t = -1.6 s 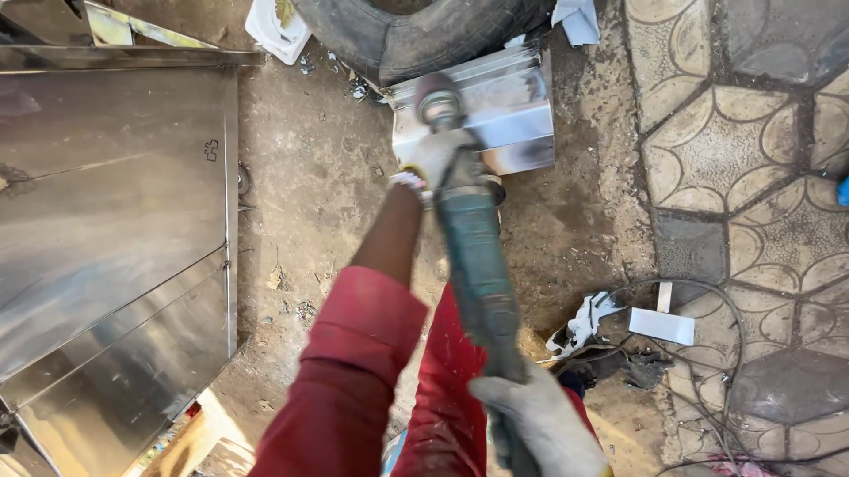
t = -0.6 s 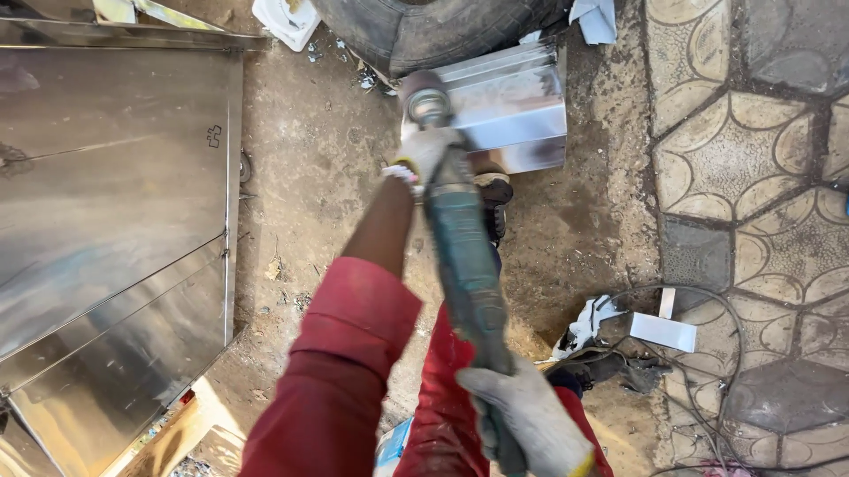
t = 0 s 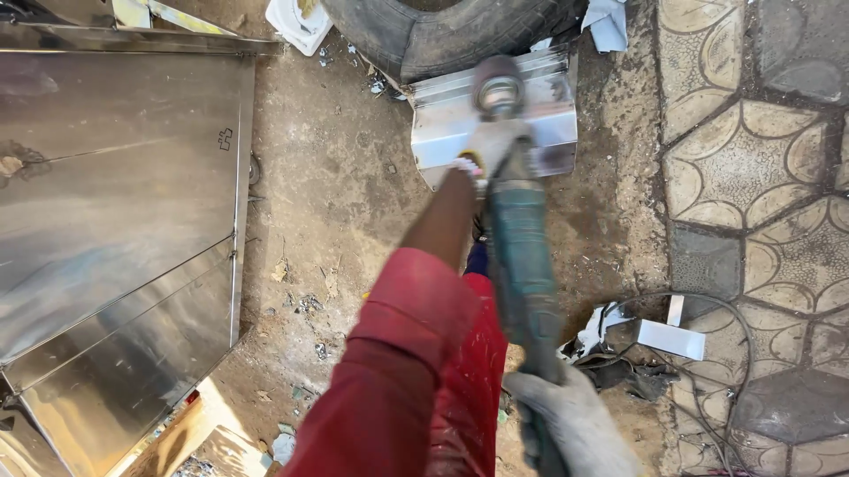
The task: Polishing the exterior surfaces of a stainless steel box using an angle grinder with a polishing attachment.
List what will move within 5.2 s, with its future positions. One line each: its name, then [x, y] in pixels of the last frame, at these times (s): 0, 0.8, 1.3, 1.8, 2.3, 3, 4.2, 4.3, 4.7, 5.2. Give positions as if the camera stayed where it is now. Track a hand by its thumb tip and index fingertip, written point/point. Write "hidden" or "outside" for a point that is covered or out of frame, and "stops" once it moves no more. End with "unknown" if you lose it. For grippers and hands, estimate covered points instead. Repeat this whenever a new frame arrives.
teal grinder with polishing wheel: [520, 245] [592, 242] [458, 249] [588, 258] [437, 243] [563, 231] [517, 234] [527, 236] [604, 233] [479, 238]
left hand: [520, 139]/[528, 137] [601, 111]/[585, 124] [464, 139]/[457, 146] [599, 129]/[580, 141] [432, 137]/[421, 143] [557, 116]/[559, 105] [522, 120]/[521, 122] [533, 114]/[525, 121] [619, 102]/[610, 117] [484, 120]/[479, 130]
right hand: [500, 380]/[522, 391] [575, 385]/[595, 405] [461, 379]/[486, 403] [566, 393]/[583, 411] [447, 362]/[470, 381] [550, 359]/[573, 375] [507, 367]/[528, 391] [515, 370]/[539, 401] [578, 379]/[598, 407] [457, 362]/[479, 381]

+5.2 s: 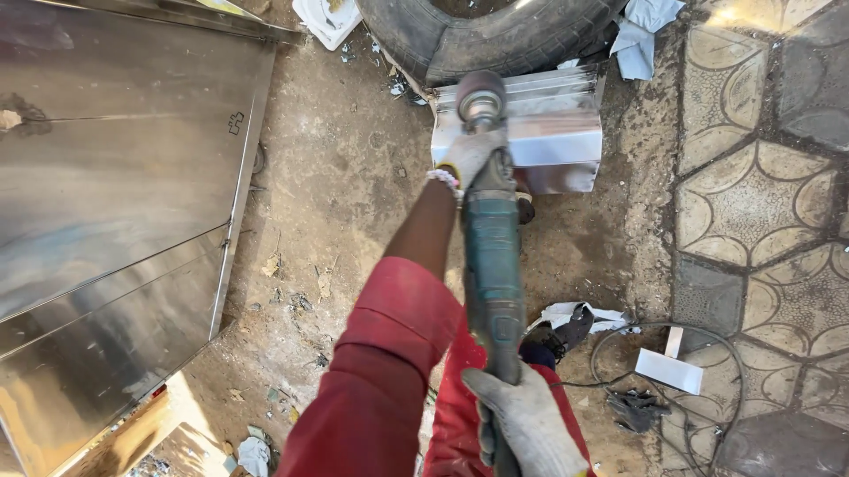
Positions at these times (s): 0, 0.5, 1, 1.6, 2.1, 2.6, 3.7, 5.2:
teal grinder with polishing wheel: [492, 252] [482, 254] [551, 256] [527, 255] [585, 259] [477, 254] [447, 247] [485, 255]
left hand: [506, 138]/[498, 147] [492, 145]/[485, 148] [562, 139]/[561, 151] [532, 141]/[528, 150] [598, 144]/[593, 154] [481, 147]/[481, 161] [452, 143]/[439, 151] [484, 144]/[477, 151]
right hand: [464, 373]/[485, 393] [464, 377]/[485, 399] [518, 393]/[540, 420] [506, 386]/[528, 402] [549, 401]/[567, 418] [470, 380]/[494, 392] [440, 365]/[464, 377] [476, 387]/[495, 393]

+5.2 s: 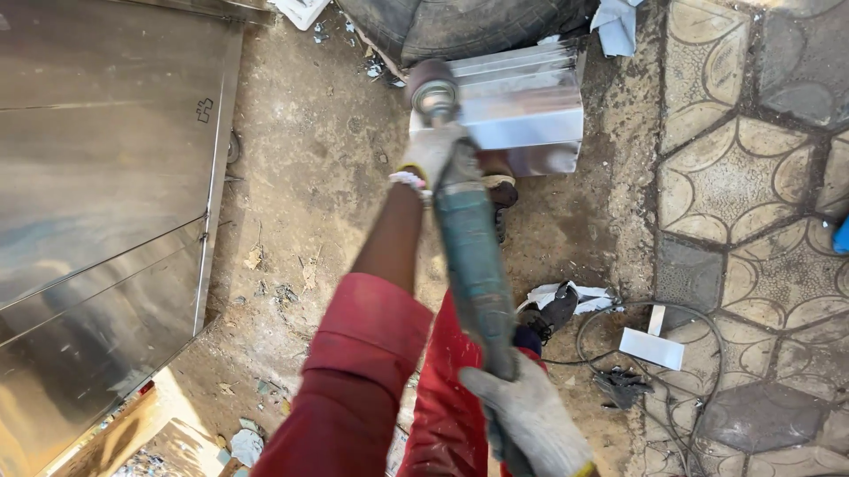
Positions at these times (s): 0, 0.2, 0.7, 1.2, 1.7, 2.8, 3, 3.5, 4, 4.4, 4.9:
teal grinder with polishing wheel: [471, 242] [567, 245] [481, 251] [551, 257] [495, 259] [470, 271] [441, 267] [600, 277] [447, 260] [594, 245] [473, 241]
left hand: [467, 129]/[460, 136] [569, 129]/[566, 141] [483, 138]/[482, 146] [547, 137]/[547, 146] [499, 139]/[496, 151] [466, 154]/[464, 167] [429, 162]/[424, 165] [615, 154]/[607, 156] [444, 153]/[438, 160] [613, 135]/[606, 139] [491, 136]/[488, 141]
right hand: [464, 376]/[484, 380] [538, 390]/[562, 405] [468, 385]/[491, 392] [532, 400]/[556, 414] [484, 398]/[512, 406] [473, 416]/[488, 415] [456, 409]/[477, 409] [569, 431]/[582, 445] [454, 404]/[470, 403] [562, 392]/[579, 409] [446, 368]/[469, 398]

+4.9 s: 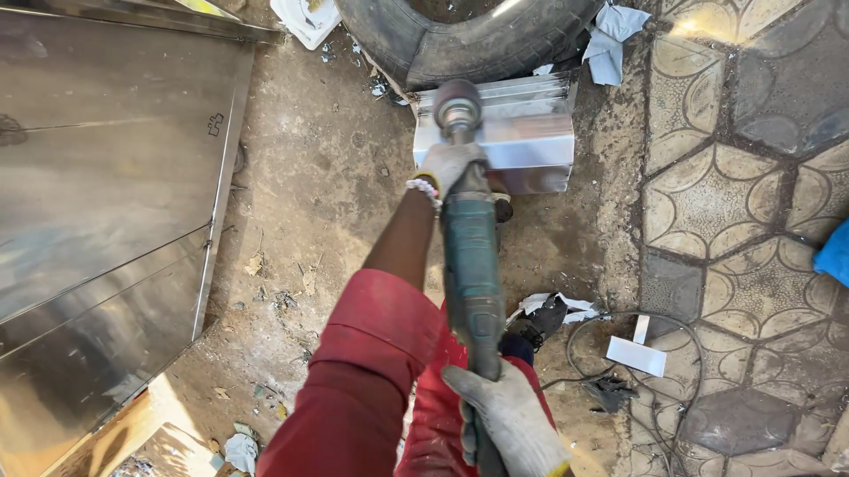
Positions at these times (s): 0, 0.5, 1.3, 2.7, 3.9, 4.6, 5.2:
teal grinder with polishing wheel: [471, 252] [522, 253] [427, 244] [498, 259] [571, 257] [524, 243] [425, 238]
left hand: [488, 153]/[485, 157] [531, 150]/[527, 163] [434, 151]/[423, 156] [501, 156]/[502, 162] [589, 144]/[572, 160] [537, 149]/[533, 155] [434, 150]/[424, 158]
right hand: [446, 371]/[467, 399] [496, 379]/[516, 399] [413, 353]/[435, 376] [480, 374]/[502, 400] [534, 381]/[556, 399] [498, 379]/[524, 408] [417, 365]/[437, 368]

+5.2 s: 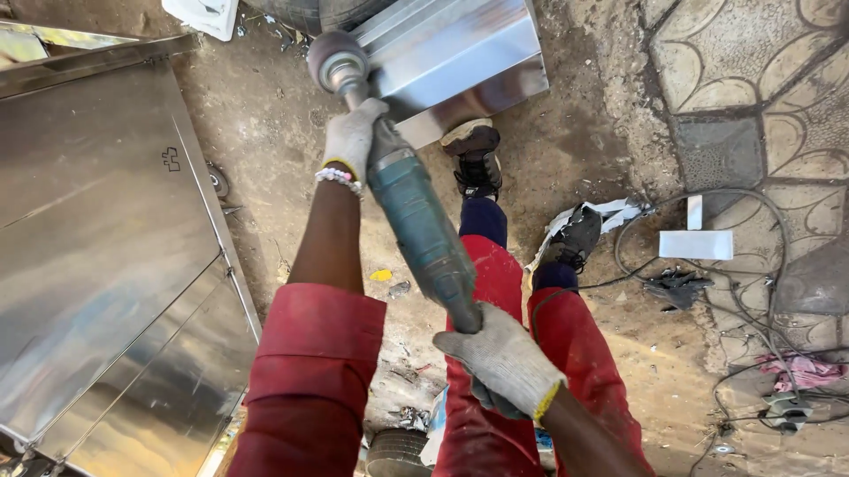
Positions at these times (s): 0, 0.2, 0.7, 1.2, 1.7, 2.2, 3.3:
teal grinder with polishing wheel: [410, 205] [409, 212] [509, 177] [458, 196] [437, 196] [480, 187] [415, 206]
left hand: [389, 104]/[386, 116] [382, 113]/[374, 126] [496, 56]/[491, 71] [443, 86]/[438, 94] [415, 90]/[396, 92] [456, 69]/[445, 80] [394, 100]/[386, 114]
right hand: [439, 341]/[462, 337] [443, 342]/[464, 338] [514, 327]/[546, 353] [476, 335]/[501, 342] [458, 338]/[485, 338] [488, 330]/[517, 339] [442, 342]/[461, 339]

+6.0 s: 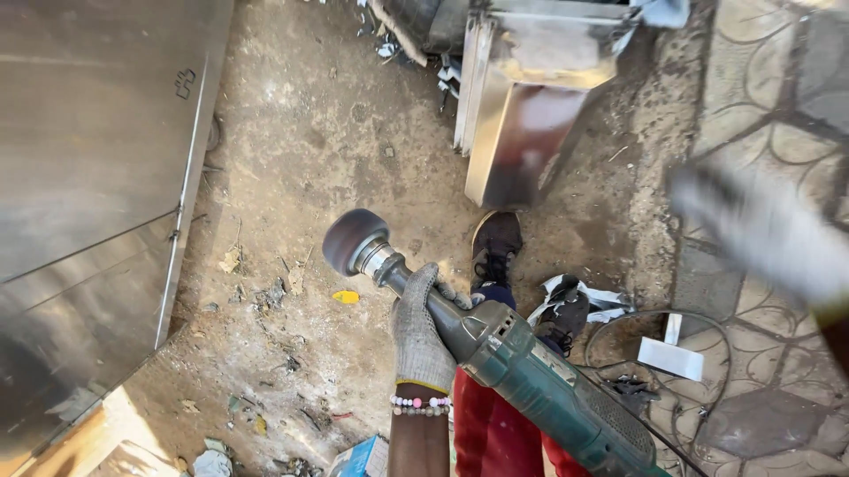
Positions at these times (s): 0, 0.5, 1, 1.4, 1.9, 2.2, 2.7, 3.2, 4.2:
teal grinder with polishing wheel: [524, 371] [627, 468] [638, 381] [636, 281] [538, 271] [604, 295] [526, 288] [558, 301] [723, 298]
left hand: [435, 265]/[438, 284] [533, 308]/[508, 321] [617, 238]/[602, 237] [631, 127]/[630, 117] [542, 125]/[534, 131] [623, 158]/[605, 159] [533, 145]/[519, 148] [582, 168]/[574, 165] [686, 144]/[666, 153]

